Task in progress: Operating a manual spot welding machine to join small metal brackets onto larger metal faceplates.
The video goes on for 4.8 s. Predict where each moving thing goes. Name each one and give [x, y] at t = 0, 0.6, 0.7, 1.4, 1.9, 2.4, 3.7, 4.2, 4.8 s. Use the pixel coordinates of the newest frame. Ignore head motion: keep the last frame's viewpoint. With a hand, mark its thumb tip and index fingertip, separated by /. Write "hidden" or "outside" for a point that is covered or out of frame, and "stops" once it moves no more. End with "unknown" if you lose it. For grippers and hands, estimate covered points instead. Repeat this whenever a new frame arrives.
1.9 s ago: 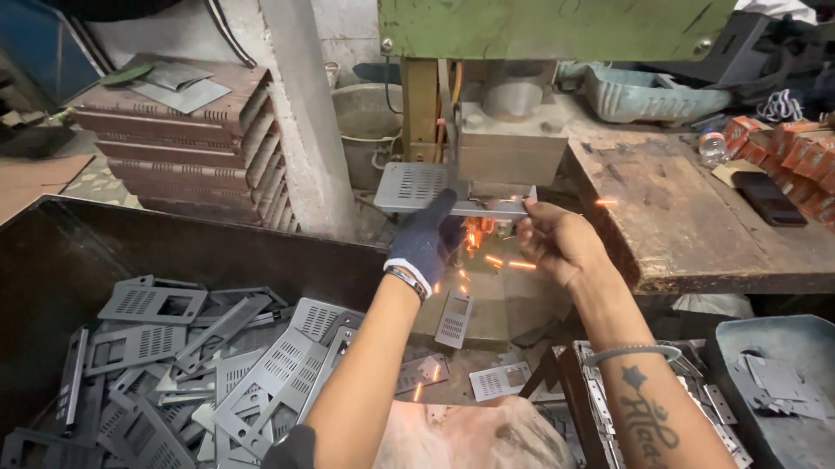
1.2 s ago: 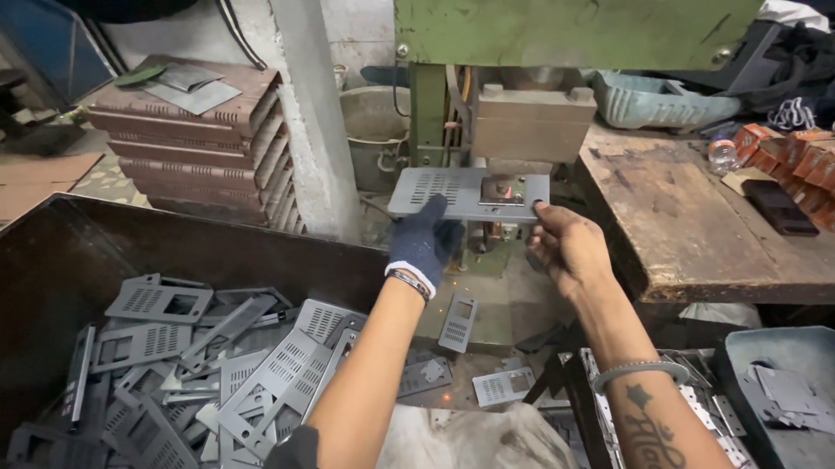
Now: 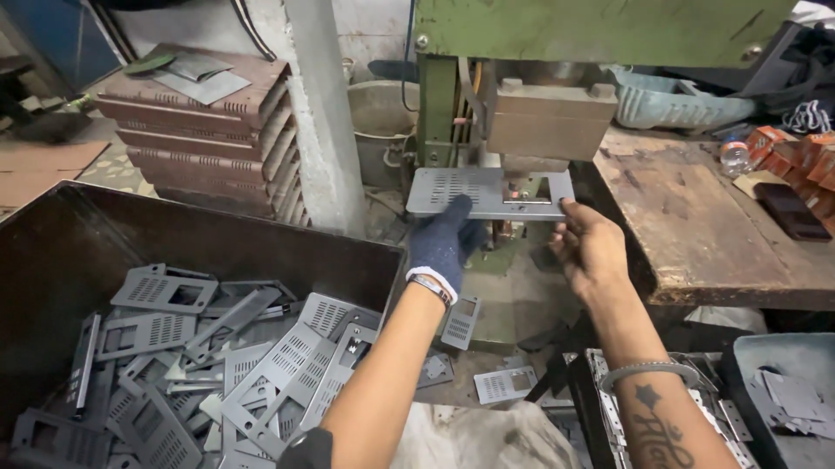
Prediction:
gray slotted metal faceplate: [488, 194] [487, 196] [488, 190] [477, 192] [459, 185] [460, 188] hidden hidden [515, 350]
left hand: [465, 202]/[458, 197] [457, 198]/[455, 196] [456, 194]/[454, 190] [436, 192]/[437, 192] [422, 186]/[422, 187] [423, 186]/[423, 184] unknown
right hand: [571, 203]/[564, 206] [574, 204]/[570, 212] [576, 200]/[573, 209] [550, 212]/[551, 217] [534, 209]/[531, 211] [535, 208]/[533, 210] unknown

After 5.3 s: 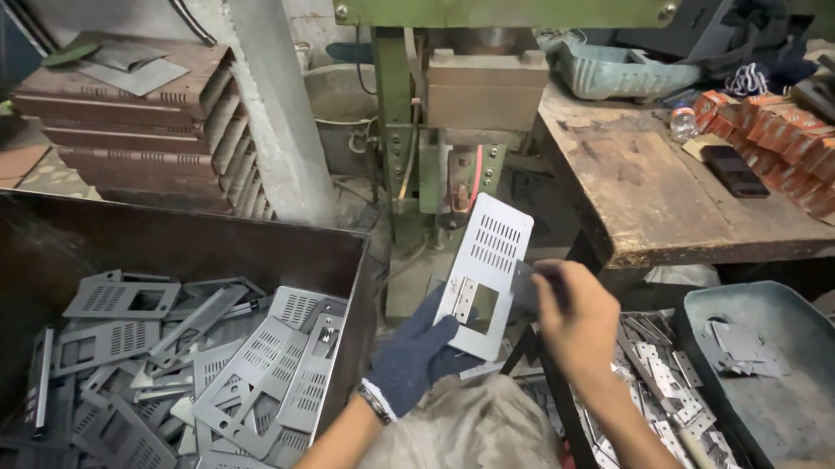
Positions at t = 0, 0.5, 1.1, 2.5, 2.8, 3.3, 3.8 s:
gray slotted metal faceplate: [484, 276] [491, 292] [491, 304] [493, 302] [503, 290] [488, 195] [483, 187]
small gray metal cover plate: [527, 287] [478, 341] [477, 335] [479, 333] [488, 320] [483, 215] [479, 205]
left hand: [453, 321]/[459, 286] [447, 326]/[466, 303] [450, 335]/[465, 324] [451, 336]/[459, 326] [458, 326]/[466, 316] [455, 220]/[464, 218] [451, 209]/[449, 210]
right hand: [531, 283]/[532, 270] [480, 326]/[466, 308] [506, 323]/[512, 303] [508, 316]/[514, 309] [520, 306]/[526, 299] [512, 195]/[513, 194] [502, 183]/[502, 185]

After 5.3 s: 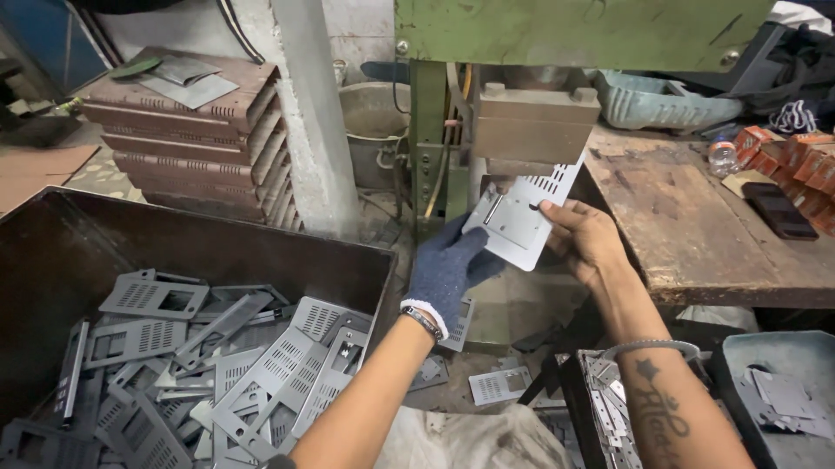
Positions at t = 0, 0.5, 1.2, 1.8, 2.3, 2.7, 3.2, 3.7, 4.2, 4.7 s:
gray slotted metal faceplate: [530, 198] [529, 210] [536, 193] [538, 208] [539, 195] [562, 222] [569, 253] [585, 322] hidden hidden
small gray metal cover plate: [517, 219] [515, 223] [520, 213] [523, 218] [523, 214] [539, 259] [536, 288] [573, 347] hidden hidden
flat hand file with pale handle: [697, 429] [697, 429] [697, 429] [697, 429] [697, 429] [697, 429] [697, 429] [697, 429] [697, 429] [656, 330]
left hand: [480, 232]/[487, 215] [476, 230]/[478, 218] [477, 230]/[483, 216] [477, 224]/[481, 215] [477, 226]/[480, 214] [494, 258]/[495, 243] [510, 283]/[506, 270] [485, 311]/[482, 282] [424, 304]/[427, 299] [474, 305]/[485, 303]
right hand: [548, 202]/[547, 202] [547, 200]/[543, 198] [554, 194]/[558, 190] [555, 196]/[560, 200] [557, 199]/[564, 198] [572, 244]/[585, 227] [574, 277]/[593, 270] [632, 321]/[625, 322] [724, 465]/[749, 454] [663, 387]/[634, 389]

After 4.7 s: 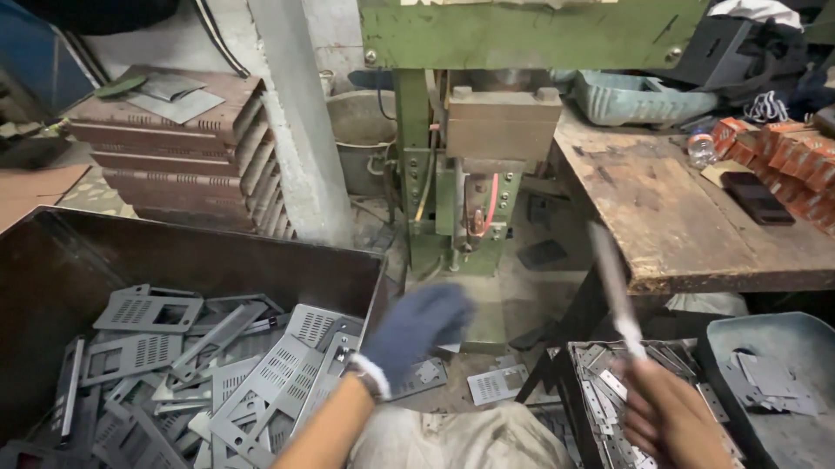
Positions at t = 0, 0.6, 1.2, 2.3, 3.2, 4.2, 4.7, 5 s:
flat hand file with pale handle: [621, 310] hidden hidden [478, 220] [490, 255] [486, 250] hidden hidden
left hand: [454, 298]/[466, 296] [492, 229]/[513, 251] [490, 221]/[506, 245] [498, 228]/[517, 251] [490, 243]/[510, 269] [492, 240]/[513, 264] [494, 229]/[504, 252] [498, 240]/[500, 254]
right hand: [643, 370]/[617, 374] [492, 249]/[483, 269] [492, 234]/[490, 265] [504, 247]/[487, 278] [496, 263]/[480, 295] [497, 260]/[482, 290] [492, 246]/[481, 276] [496, 249]/[489, 286]

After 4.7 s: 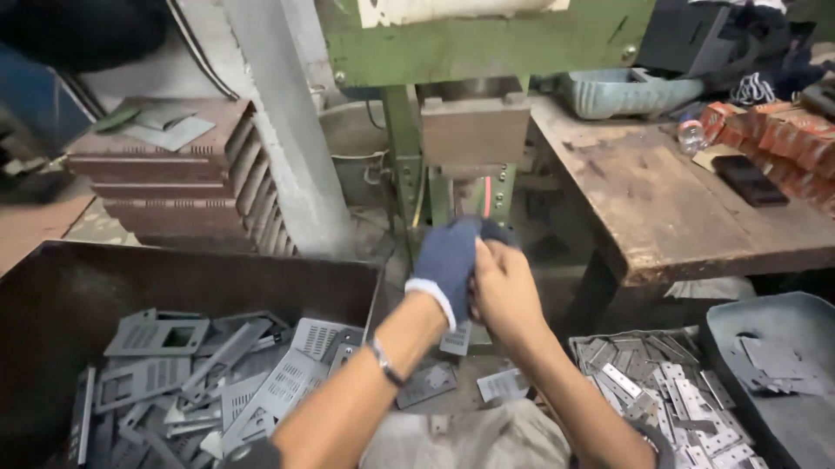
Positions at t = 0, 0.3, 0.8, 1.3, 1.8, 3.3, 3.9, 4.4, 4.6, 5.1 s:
flat hand file with pale handle: hidden hidden hidden [480, 283] [502, 290] [474, 252] [494, 269] [487, 303] stops
left hand: [479, 225]/[491, 248] [485, 236]/[488, 250] [477, 251]/[493, 267] [484, 320]/[507, 316] [490, 318]/[505, 304] [430, 299]/[439, 292] [437, 295]/[446, 284] [501, 318]/[499, 276] [492, 274]/[499, 284] [461, 207]/[494, 233]
right hand: [478, 242]/[470, 273] [482, 246]/[477, 282] [477, 268]/[469, 300] [491, 338]/[476, 358] [493, 351]/[487, 354] [471, 283]/[469, 291] [497, 312]/[477, 301] [521, 366]/[479, 353] stops

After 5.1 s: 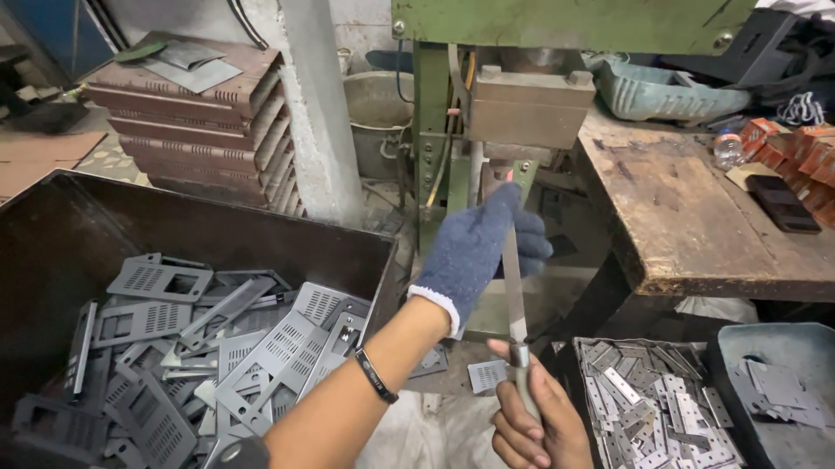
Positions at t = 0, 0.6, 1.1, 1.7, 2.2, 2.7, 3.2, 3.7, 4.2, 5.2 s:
flat hand file with pale handle: [514, 297] [513, 301] [514, 270] [502, 240] [498, 241] [494, 242] [495, 258] [498, 217] hidden hidden
left hand: [501, 190]/[531, 221] [508, 205]/[528, 223] [525, 273]/[547, 288] [507, 201]/[513, 225] [511, 221]/[520, 245] [506, 266]/[516, 287] [508, 286]/[526, 301] [523, 246]/[532, 253] [507, 252]/[504, 274] [509, 215]/[510, 232]
right hand: [542, 368]/[494, 344] [536, 356]/[488, 341] [537, 308]/[523, 338] [510, 217]/[504, 249] [510, 241]/[506, 279] [502, 277]/[498, 306] [507, 288]/[503, 326] [511, 248]/[507, 283] [501, 260]/[502, 300] [506, 210]/[508, 245]

